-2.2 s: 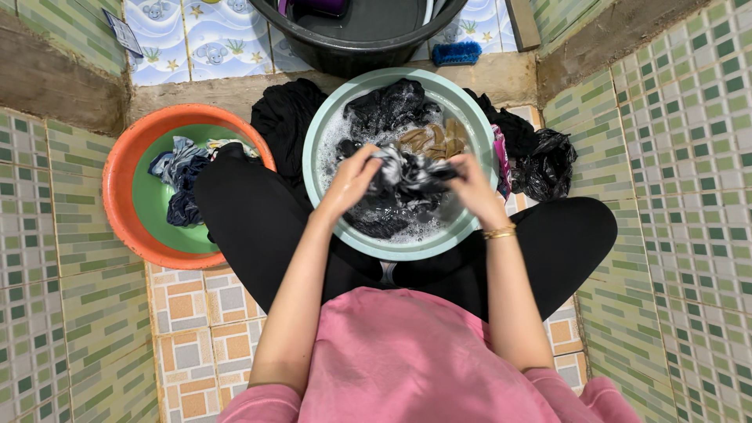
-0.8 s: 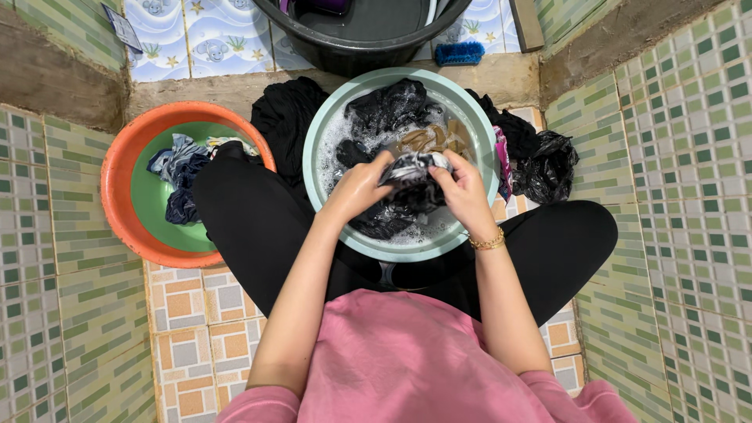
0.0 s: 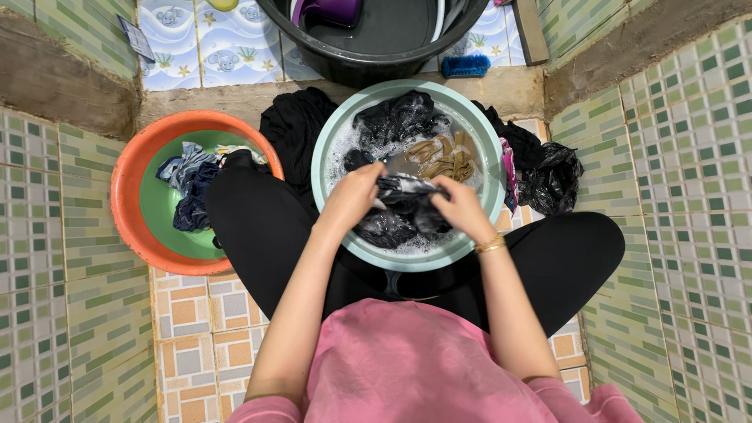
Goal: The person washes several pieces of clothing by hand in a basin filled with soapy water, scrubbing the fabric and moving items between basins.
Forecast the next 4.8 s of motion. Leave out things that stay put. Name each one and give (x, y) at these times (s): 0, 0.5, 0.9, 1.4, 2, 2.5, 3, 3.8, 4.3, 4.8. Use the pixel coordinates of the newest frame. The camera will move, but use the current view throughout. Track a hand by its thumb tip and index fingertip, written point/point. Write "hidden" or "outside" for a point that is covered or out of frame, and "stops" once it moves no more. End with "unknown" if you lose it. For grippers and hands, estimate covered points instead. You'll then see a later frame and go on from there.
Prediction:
black-and-white patterned garment: (408, 194) (399, 168) (377, 188) (377, 183) (380, 194) (381, 180) (373, 192) (387, 175) (417, 165) (407, 166)
left hand: (374, 185)/(380, 175) (363, 159)/(369, 152) (370, 177)/(361, 168) (371, 157)/(370, 165) (371, 182)/(361, 177) (370, 162)/(374, 169) (361, 169)/(365, 169) (380, 150)/(388, 157) (406, 194)/(404, 186) (409, 177)/(407, 172)
right hand: (429, 198)/(427, 191) (425, 149)/(432, 142) (385, 184)/(381, 169) (355, 173)/(363, 174) (389, 185)/(381, 172) (357, 177)/(363, 178) (379, 184)/(380, 175) (394, 149)/(396, 158) (434, 131)/(429, 132) (404, 197)/(405, 164)

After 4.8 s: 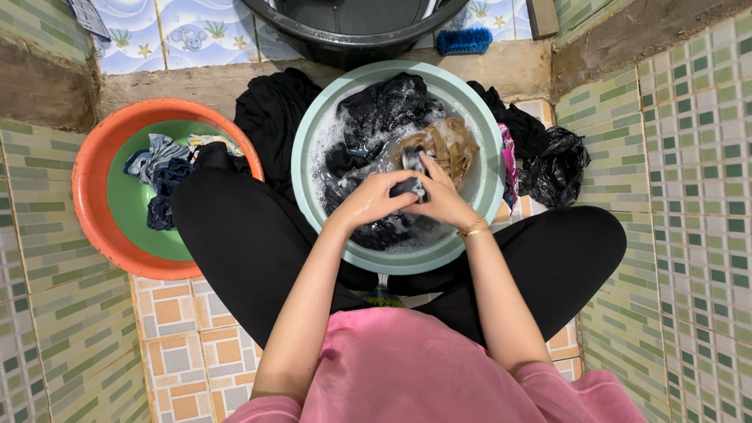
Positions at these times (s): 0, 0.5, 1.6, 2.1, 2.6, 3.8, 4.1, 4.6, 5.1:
black-and-white patterned garment: (410, 179) (404, 173) (378, 183) (378, 190) (386, 181) (387, 189) (381, 193) (385, 203) (384, 186)
left hand: (413, 196)/(411, 189) (369, 169)/(376, 180) (365, 157)/(374, 160) (365, 158)/(372, 159) (381, 155)/(383, 165) (361, 163)/(367, 165) (375, 160)/(384, 158) (373, 180)/(371, 175) (378, 161)/(386, 163)
right hand: (406, 210)/(407, 173) (424, 152)/(427, 143) (378, 161)/(387, 155) (366, 181)/(369, 179) (396, 159)/(394, 151) (372, 176)/(374, 171) (372, 152)/(381, 162) (391, 188)/(385, 178) (379, 155)/(386, 164)

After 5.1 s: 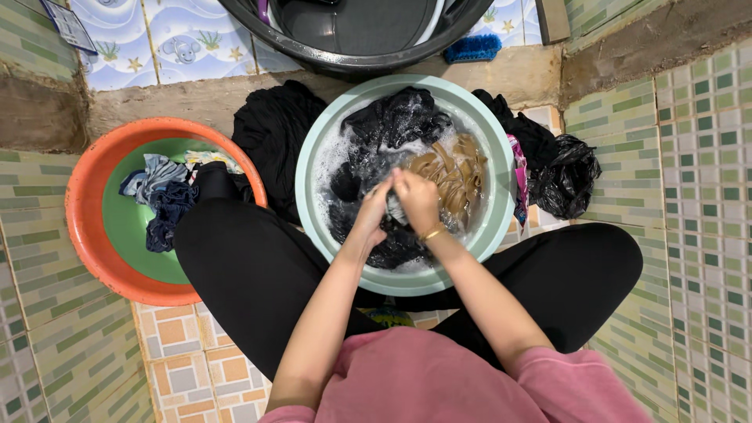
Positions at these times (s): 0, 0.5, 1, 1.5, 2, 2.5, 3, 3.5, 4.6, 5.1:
black-and-white patterned garment: (396, 207) (390, 210) (394, 220) (396, 206) (407, 195) (409, 205) (390, 204) (402, 210) (393, 205) (391, 212)
left hand: (389, 180)/(396, 181) (381, 192)/(378, 186) (389, 183)/(398, 195) (405, 181)/(399, 177) (389, 189)/(389, 183) (389, 221)/(380, 209) (385, 199)/(378, 182) (383, 185)/(394, 189) (391, 180)/(402, 183) (381, 187)/(380, 188)
right hand: (391, 176)/(398, 185) (403, 198)/(402, 184) (393, 190)/(397, 193) (400, 200)/(399, 205) (423, 200)/(429, 184) (432, 203)/(434, 197) (391, 200)/(391, 183) (377, 195)/(381, 199) (389, 171)/(395, 181) (404, 198)/(393, 188)

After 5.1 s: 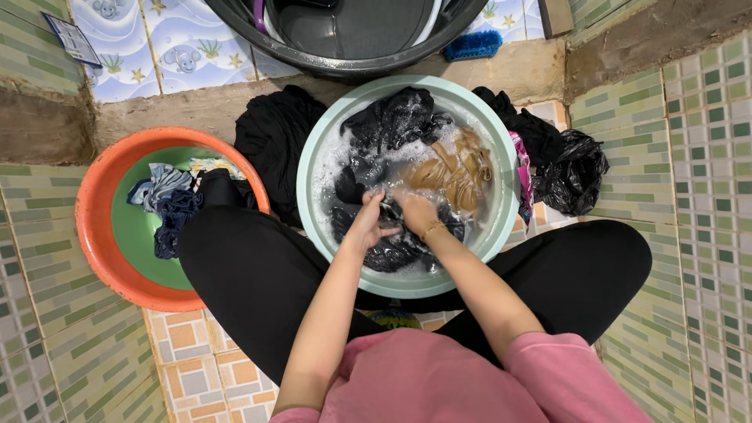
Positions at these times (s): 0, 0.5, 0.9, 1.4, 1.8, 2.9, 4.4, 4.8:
black-and-white patterned garment: (391, 216) (392, 216) (387, 209) (397, 222) (404, 196) (427, 207) (401, 209) (403, 209)
left hand: (380, 192)/(380, 192) (387, 180)/(401, 184) (379, 190)/(369, 186) (384, 182)/(389, 184) (402, 183)/(401, 181) (416, 229)/(421, 210) (393, 180)/(403, 186) (404, 200)/(400, 196)
right hand: (404, 202)/(393, 192) (385, 175)/(396, 186) (399, 210)/(393, 197) (372, 207)/(377, 207) (404, 194)/(404, 199) (432, 224)/(426, 210) (408, 171)/(406, 172) (403, 209)/(398, 214)

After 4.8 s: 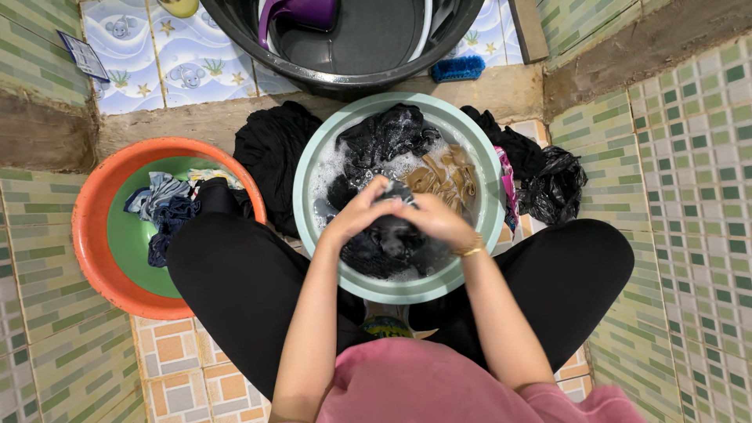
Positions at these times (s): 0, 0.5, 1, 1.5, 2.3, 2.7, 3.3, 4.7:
black-and-white patterned garment: (396, 209) (394, 199) (382, 212) (395, 208) (382, 214) (396, 202) (403, 211) (411, 201)
left hand: (396, 200)/(393, 197) (376, 197)/(376, 192) (371, 182)/(373, 183) (386, 181)/(399, 186) (379, 180)/(384, 188) (393, 181)/(402, 184) (380, 214)/(369, 200) (369, 194)/(364, 182)
right hand: (395, 209)/(391, 215) (402, 182)/(419, 152) (383, 189)/(383, 177) (396, 168)/(403, 172) (366, 203)/(380, 204) (406, 169)/(409, 172) (415, 206)/(422, 206) (452, 175)/(458, 157)

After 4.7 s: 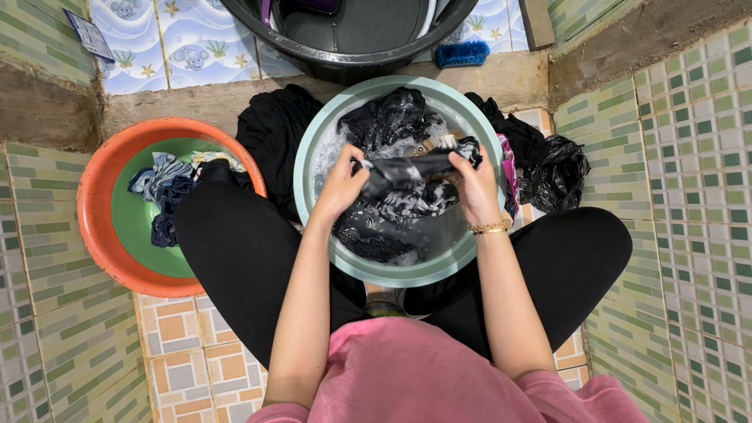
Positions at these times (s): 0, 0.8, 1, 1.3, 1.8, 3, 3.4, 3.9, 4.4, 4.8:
black-and-white patterned garment: (411, 181) (397, 202) (396, 192) (400, 179) (387, 191) (407, 191) (385, 183) (421, 172) (384, 192) (382, 193)
left hand: (370, 173)/(364, 161) (403, 195)/(407, 186) (393, 180)/(396, 176) (386, 169)/(388, 172) (379, 177)/(372, 177) (377, 172)/(381, 171) (378, 151)/(387, 158) (398, 194)/(387, 193) (374, 186)/(362, 170) (370, 162)/(379, 168)
right hand: (452, 154)/(459, 137) (397, 215)/(394, 171) (411, 197)/(410, 191) (416, 151)/(422, 146) (385, 166)/(395, 159) (362, 192)/(370, 198) (396, 156)/(396, 160) (443, 155)/(438, 147) (378, 195)/(378, 177) (385, 178)/(382, 173)

